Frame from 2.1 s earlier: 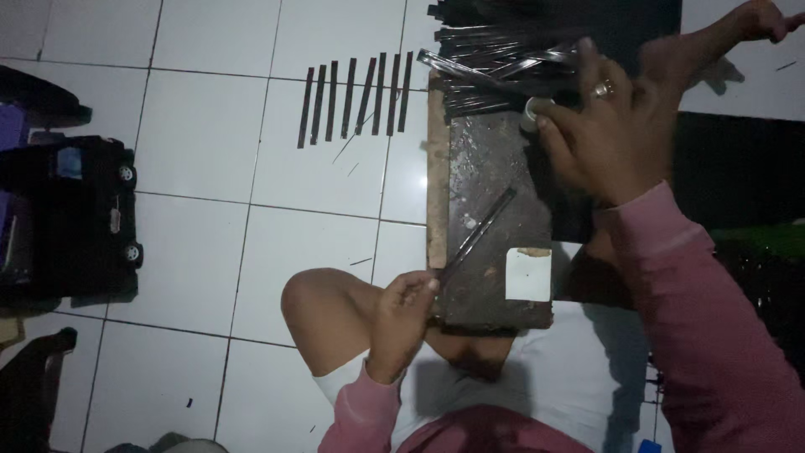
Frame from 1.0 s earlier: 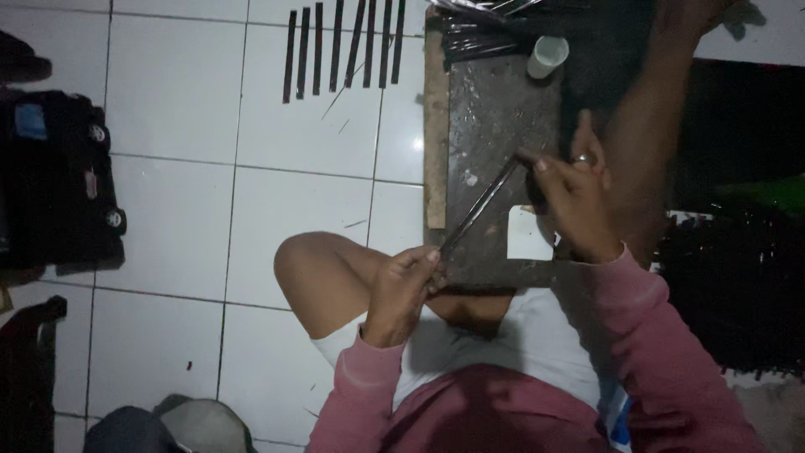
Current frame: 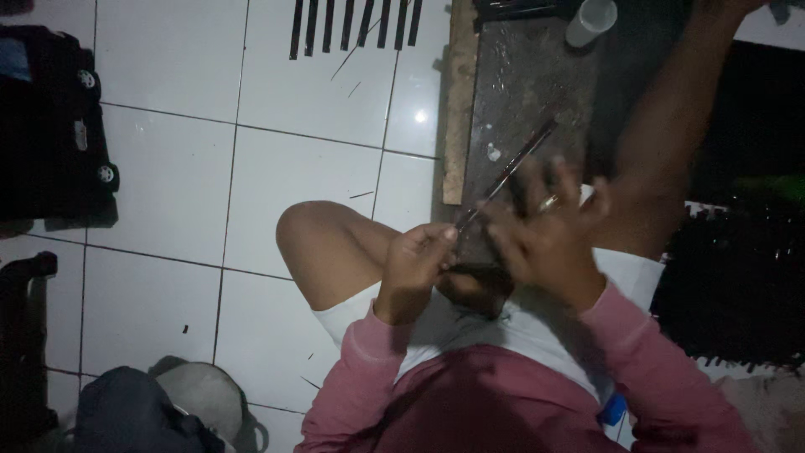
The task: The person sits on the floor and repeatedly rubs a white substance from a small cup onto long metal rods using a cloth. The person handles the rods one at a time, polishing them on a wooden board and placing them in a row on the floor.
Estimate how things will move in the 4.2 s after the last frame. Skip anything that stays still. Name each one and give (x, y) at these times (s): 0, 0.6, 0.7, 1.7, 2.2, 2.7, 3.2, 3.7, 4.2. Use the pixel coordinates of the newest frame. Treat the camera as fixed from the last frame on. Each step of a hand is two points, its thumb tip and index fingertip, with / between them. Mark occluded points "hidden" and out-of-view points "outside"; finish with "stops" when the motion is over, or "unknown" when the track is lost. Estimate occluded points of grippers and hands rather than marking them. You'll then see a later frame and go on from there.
small translucent cup: (591, 21) (591, 21) (591, 21) outside (571, 50) (563, 61) stops
long dark glossy strip: (507, 174) (423, 150) (358, 74) (274, 11) (270, 28) stops
long dark glossy strip: hidden hidden hidden hidden outside outside (497, 146) (489, 181) (492, 182)
left hand: (450, 234)/(457, 235) (373, 203)/(380, 197) (306, 143)/(314, 139) (268, 24)/(259, 6) outside outside (432, 203)/(441, 189) (431, 238)/(436, 230) (433, 241)/(441, 237)
right hand: (491, 223)/(480, 195) (610, 137)/(602, 118) (632, 125)/(629, 109) (540, 10)/outside (546, 52)/outside (538, 94)/outside (581, 81)/(589, 62) (597, 63)/(604, 67) (627, 47)/outside

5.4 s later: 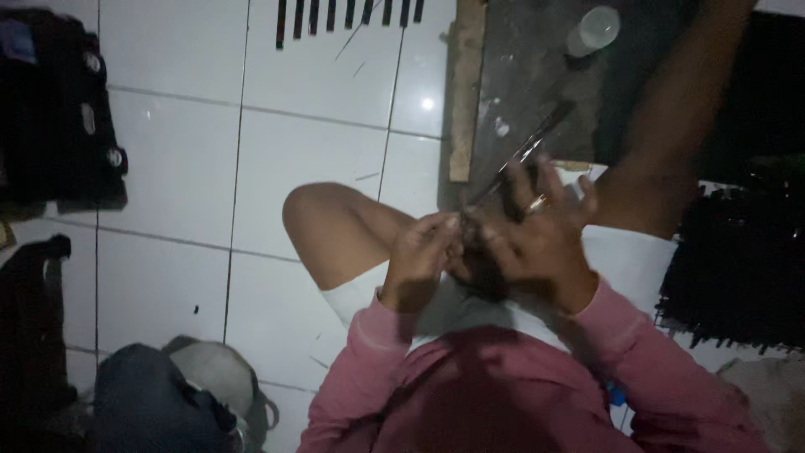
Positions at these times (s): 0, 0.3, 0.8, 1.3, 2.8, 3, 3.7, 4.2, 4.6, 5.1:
long dark glossy strip: (519, 155) (520, 157) (514, 163) (359, 83) outside stops
long dark glossy strip: hidden hidden hidden hidden outside outside (475, 158) (506, 180) (501, 178) (500, 176)
left hand: (452, 222)/(465, 226) (441, 219)/(466, 224) (453, 226)/(459, 224) (327, 156)/(336, 154) outside outside (446, 224)/(454, 200) (451, 221)/(461, 209) (446, 218)/(449, 208) (442, 222)/(446, 214)
right hand: (487, 227)/(471, 205) (472, 248)/(467, 212) (540, 175)/(530, 148) (636, 107)/(637, 85) (685, 159)/(680, 145) (674, 167)/(665, 151) (635, 136)/(633, 109) (597, 59)/(608, 35) (598, 67)/(608, 51) (644, 104)/(611, 104)

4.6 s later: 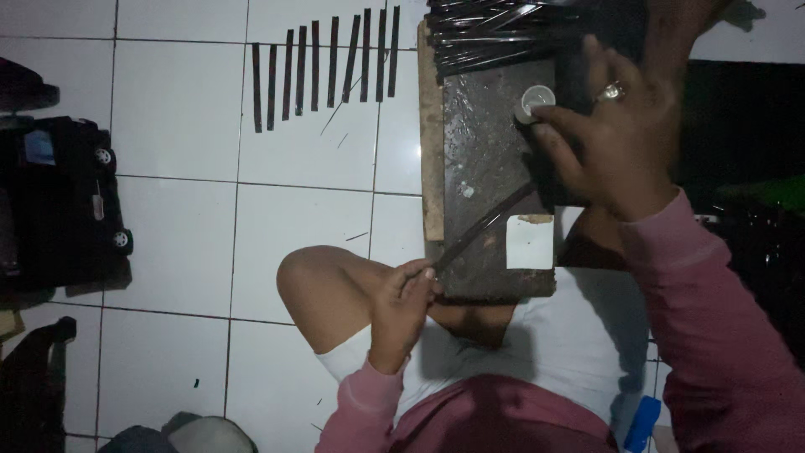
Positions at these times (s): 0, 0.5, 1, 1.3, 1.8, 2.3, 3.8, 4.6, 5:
long dark glossy strip: (484, 226) (484, 225) (488, 227) (490, 226) (496, 221) (488, 232) (246, 84) (245, 99) (245, 99)
long dark glossy strip: hidden hidden hidden hidden hidden hidden hidden (498, 25) (503, 158)
left hand: (431, 275)/(434, 264) (428, 278)/(431, 270) (430, 282)/(437, 274) (430, 284)/(438, 280) (422, 280)/(445, 284) (430, 289)/(441, 288) (247, 123)/(249, 125) (445, 37)/(444, 22) (440, 185)/(444, 171)
right hand: (549, 130)/(555, 116) (593, 161)/(565, 161) (538, 217)/(525, 197) (480, 267)/(473, 240) (437, 320)/(439, 279) (525, 221)/(519, 192) unknown

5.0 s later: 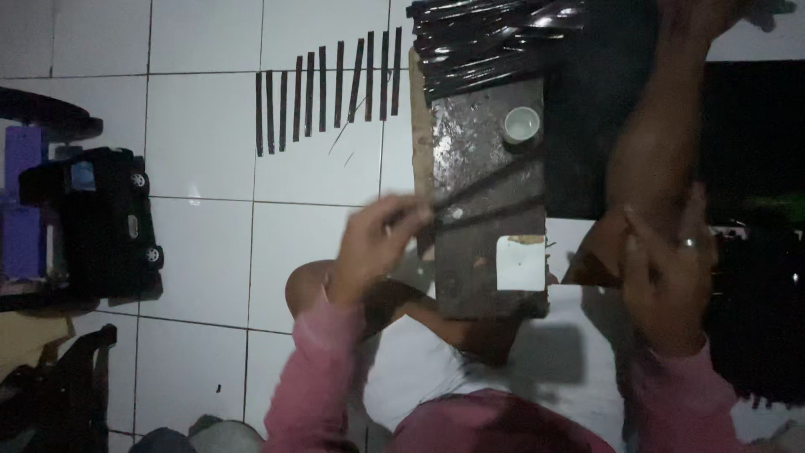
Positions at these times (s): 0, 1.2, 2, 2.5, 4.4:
long dark glossy strip: (484, 184) (461, 253) (455, 255) (444, 260) (220, 108)
left hand: (422, 212)/(427, 198) (425, 302)/(434, 298) (422, 302)/(435, 313) (413, 305)/(433, 313) (249, 145)/(251, 140)
right hand: (632, 234)/(629, 206) (582, 163)/(557, 172) (455, 307)/(445, 285) (443, 323)/(437, 300) unknown

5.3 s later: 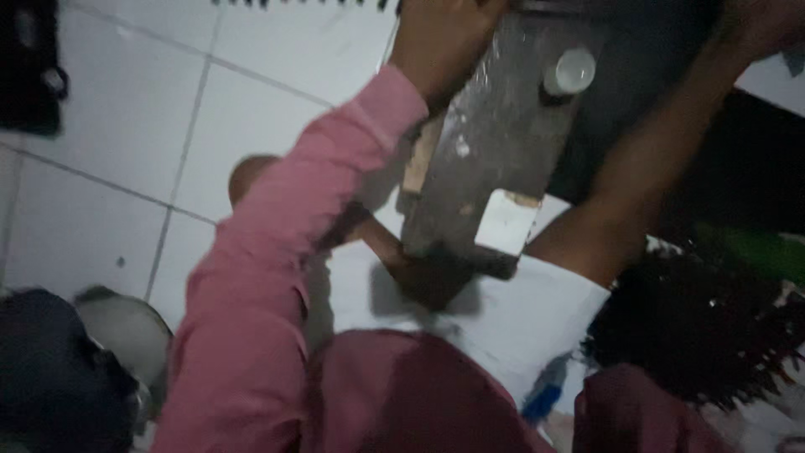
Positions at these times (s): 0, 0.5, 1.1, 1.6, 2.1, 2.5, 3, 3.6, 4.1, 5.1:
long dark glossy strip: hidden hidden (477, 178) (469, 182) (462, 186) (467, 183) (462, 189) (462, 188) (466, 185) (423, 171)

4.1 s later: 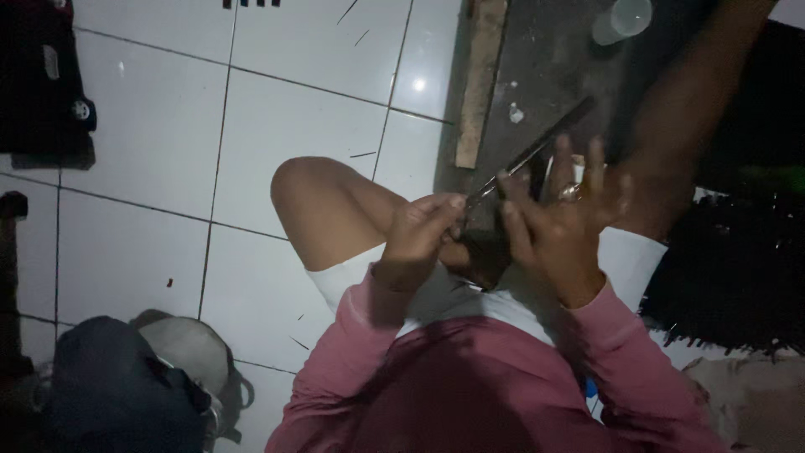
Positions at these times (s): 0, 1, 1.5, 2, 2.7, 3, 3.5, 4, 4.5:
long dark glossy strip: (530, 151) (485, 144) outside outside outside stops
long dark glossy strip: hidden hidden hidden hidden hidden outside (559, 116) (528, 140) (526, 144)
left hand: (457, 203)/(469, 209) (411, 186)/(419, 183) outside outside outside outside (485, 147)/(485, 138) (462, 197)/(469, 184) (460, 199)/(463, 197)
right hand: (502, 206)/(491, 178) (621, 129)/(616, 111) unknown

